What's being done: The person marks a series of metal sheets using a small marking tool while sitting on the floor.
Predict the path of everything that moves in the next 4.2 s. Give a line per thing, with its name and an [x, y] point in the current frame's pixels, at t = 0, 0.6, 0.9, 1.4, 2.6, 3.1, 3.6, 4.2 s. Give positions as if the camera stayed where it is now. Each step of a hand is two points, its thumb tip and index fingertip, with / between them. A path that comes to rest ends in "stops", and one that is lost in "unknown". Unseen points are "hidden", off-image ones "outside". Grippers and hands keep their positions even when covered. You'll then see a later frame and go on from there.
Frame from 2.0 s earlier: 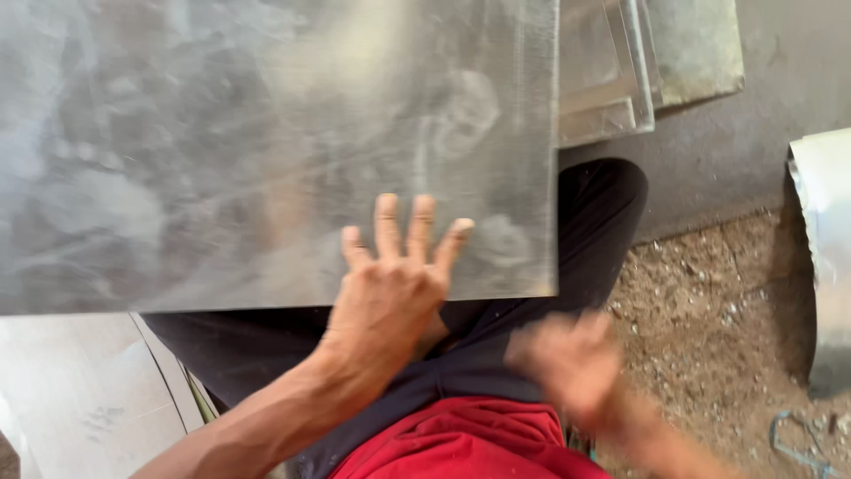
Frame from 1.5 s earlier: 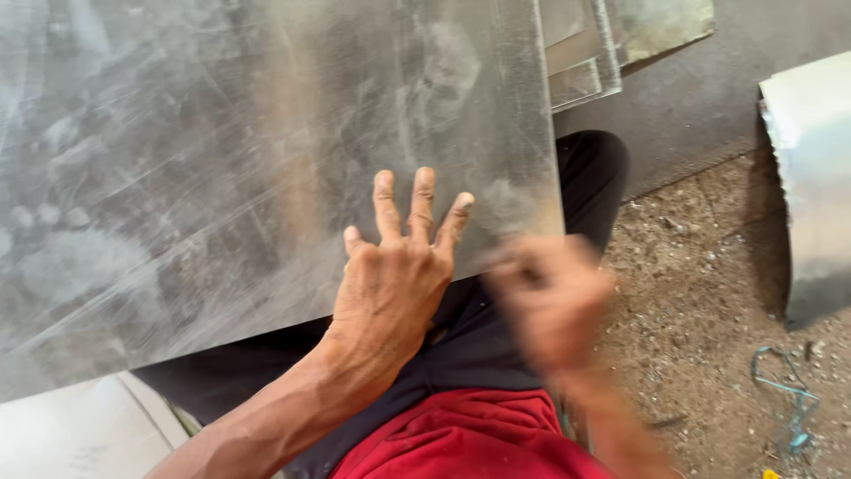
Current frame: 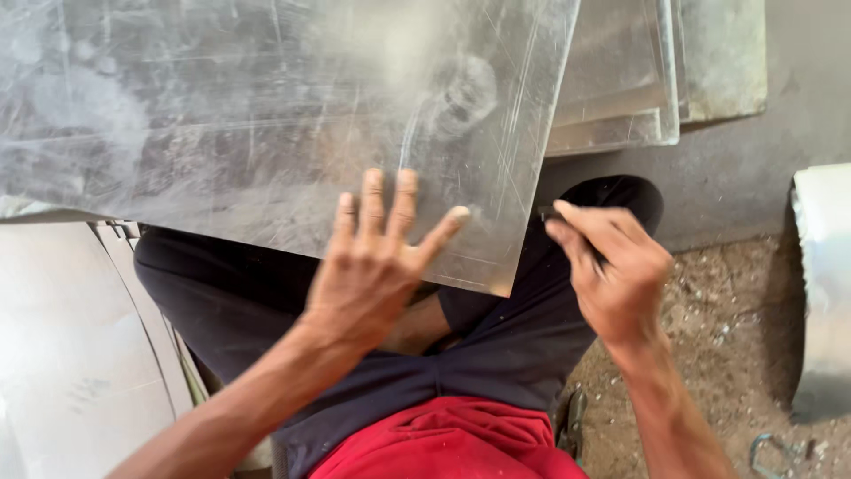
scratched silver metal sheet: [293, 120] [272, 119] [316, 141] [335, 129] [394, 140] [372, 138] [389, 145] [385, 141]
small dark marking tool: [553, 218] [523, 166] [606, 300] [521, 184] [601, 270] [636, 284] [625, 283] [611, 283]
left hand: [406, 241]/[466, 191] [413, 239]/[456, 195] [339, 314]/[400, 288] [362, 258]/[416, 210] [437, 284]/[501, 204] [421, 271]/[490, 203] [424, 273]/[491, 200] [417, 264]/[492, 204]
right hand: [561, 250]/[568, 234] [533, 226]/[516, 220] [620, 281]/[607, 274] [540, 211]/[540, 193] [574, 254]/[575, 246] [657, 292]/[644, 273] [514, 291]/[516, 291] [617, 297]/[604, 284]

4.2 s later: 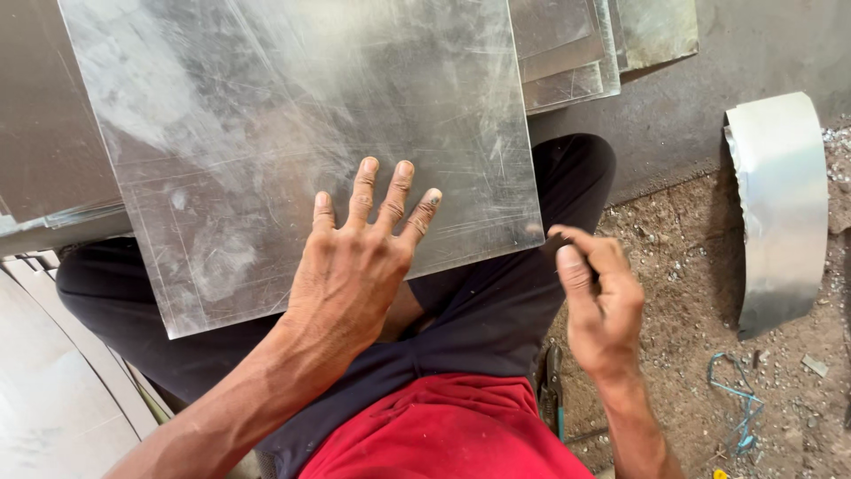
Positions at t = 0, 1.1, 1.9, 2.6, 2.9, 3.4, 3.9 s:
scratched silver metal sheet: [312, 140] [268, 150] [312, 155] [332, 155] [300, 157] [161, 151] [160, 188]
small dark marking tool: [564, 250] [490, 168] [515, 344] [476, 258] [628, 226] [561, 191] [441, 192]
left hand: [369, 262]/[435, 189] [338, 267]/[382, 203] [384, 263]/[426, 186] [405, 277]/[444, 183] [328, 300]/[391, 241] [338, 209]/[374, 126] [299, 303]/[360, 228]
right hand: [571, 263]/[558, 252] [494, 178]/[479, 155] [483, 318]/[467, 307] [481, 259]/[486, 247] [627, 208]/[640, 204] [565, 188]/[569, 161] [462, 198]/[442, 199]

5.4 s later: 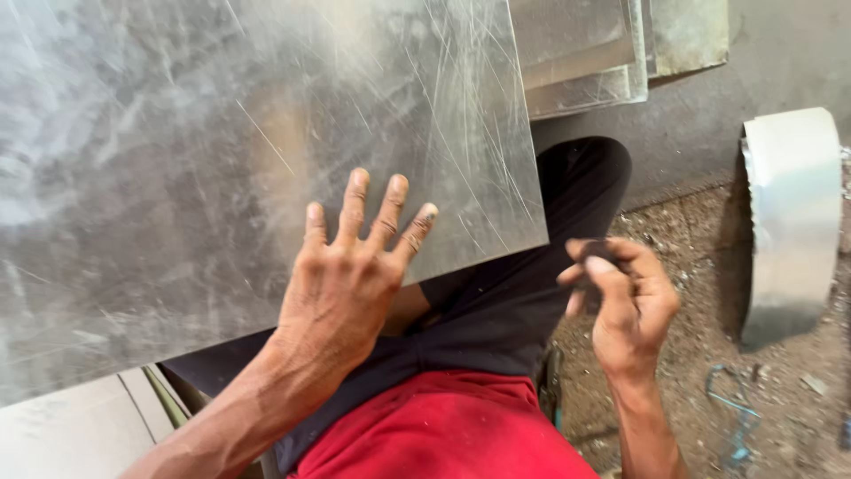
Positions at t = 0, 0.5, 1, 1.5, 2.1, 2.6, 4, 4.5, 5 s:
scratched silver metal sheet: [259, 153] [246, 168] [179, 141] [164, 119] [233, 125] [243, 154] stops
small dark marking tool: [596, 263] [547, 266] [507, 215] [461, 186] [573, 228] [431, 158] [502, 202] [406, 260] [522, 225]
left hand: [368, 274]/[432, 206] [363, 279]/[430, 205] [290, 250]/[362, 192] [348, 252]/[384, 184] [238, 323]/[276, 244] [274, 303]/[336, 239] [331, 274]/[380, 192] [333, 274]/[375, 195] [323, 270]/[379, 197]
right hand: [611, 263]/[601, 249] [526, 255]/[534, 240] [526, 237]/[524, 226] [470, 201]/[447, 186] [590, 207]/[546, 205] [449, 160]/[435, 159] [487, 210]/[491, 193] [406, 246]/[405, 227] [536, 235]/[527, 212]

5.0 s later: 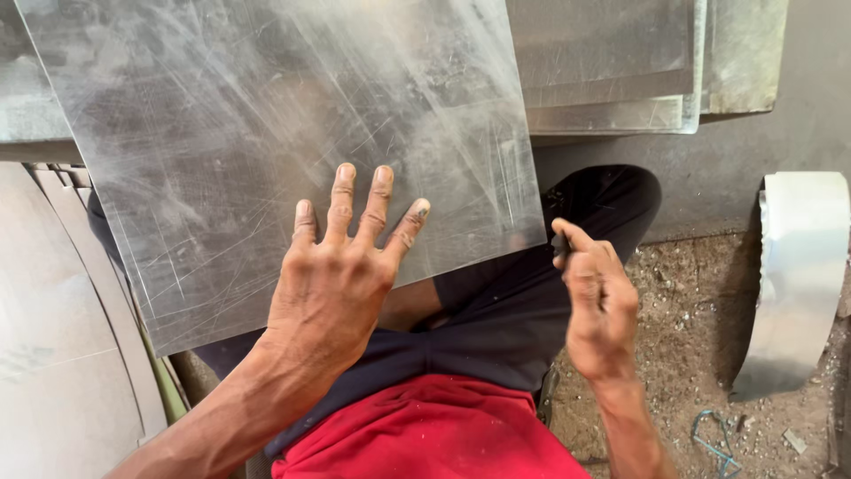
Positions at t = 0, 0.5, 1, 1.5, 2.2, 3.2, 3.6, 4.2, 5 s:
scratched silver metal sheet: [299, 140] [289, 142] [249, 134] [252, 123] [708, 184] [746, 194] stops
smooth brownish metal sheet: [601, 43] [601, 43] [601, 43] [601, 43] [601, 43] [404, 154] [338, 133] [350, 124] [420, 138]
small dark marking tool: [561, 247] [520, 225] [476, 200] [586, 283] [706, 371] [662, 237] [585, 200] [577, 209] [664, 272]
left hand: [358, 268]/[425, 202] [336, 261]/[401, 201] [261, 268]/[351, 220] [262, 295]/[330, 228] [619, 324]/[584, 294] [444, 306]/[522, 223] [408, 259]/[500, 208] [430, 281]/[511, 218] [469, 269]/[551, 203]
right hand: [575, 259]/[568, 234] [516, 257]/[523, 240] [502, 222]/[485, 225] [484, 305]/[475, 295] [749, 369]/[718, 374] [662, 251]/[666, 237] [598, 218]/[606, 204] [597, 213]/[579, 207] [662, 245]/[641, 253]

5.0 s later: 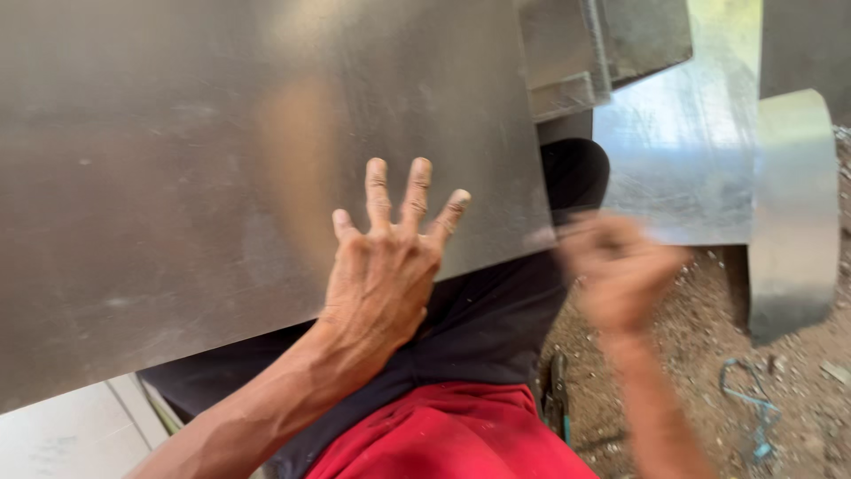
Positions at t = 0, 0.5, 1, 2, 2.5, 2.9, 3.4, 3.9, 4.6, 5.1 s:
smooth brownish metal sheet: [259, 160] [263, 163] [167, 142] [143, 207] [157, 179] [176, 171] [180, 168] [164, 157] [36, 215] [87, 203]
small dark marking tool: [585, 233] [561, 259] [515, 211] [595, 231] [438, 193] [464, 192] [497, 190] [549, 209] [494, 222] [410, 184]
left hand: [402, 270]/[463, 189] [400, 267]/[459, 190] [336, 253]/[404, 192] [247, 323]/[356, 259] [297, 301]/[356, 228] [314, 284]/[362, 217] [343, 255]/[394, 194] [336, 270]/[395, 196] [239, 280]/[319, 215] [305, 276]/[336, 219]
right hand: [575, 207]/[563, 219] [545, 261]/[552, 241] [535, 224]/[535, 213] [594, 219]/[577, 204] [464, 196]/[442, 202] [468, 221]/[451, 225] [481, 191]/[481, 175] [554, 205]/[542, 189] [489, 219]/[494, 195] [432, 183]/[418, 180]

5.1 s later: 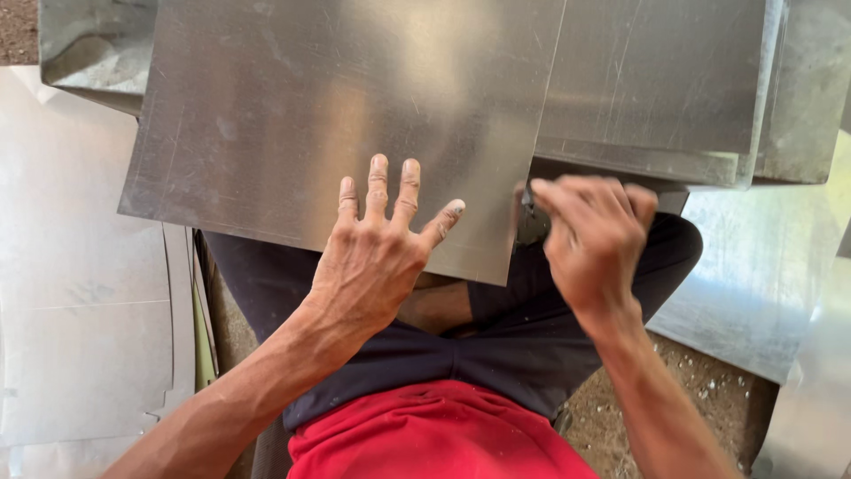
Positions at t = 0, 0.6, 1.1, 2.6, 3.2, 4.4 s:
smooth brownish metal sheet: [339, 120] [341, 112] [361, 100] [349, 114] [384, 121] [330, 98]
small dark marking tool: [532, 196] [517, 193] [508, 338] [603, 270] [721, 285] [580, 190]
left hand: [397, 246]/[450, 204] [399, 253]/[451, 202] [364, 270]/[422, 230] [462, 257]/[531, 182] [484, 256]/[554, 201] [426, 242]/[488, 210]
right hand: [553, 203]/[544, 195] [538, 219]/[526, 214] [542, 259]/[531, 262] [594, 294]/[603, 283] [711, 255]/[702, 246] [589, 200]/[591, 192]

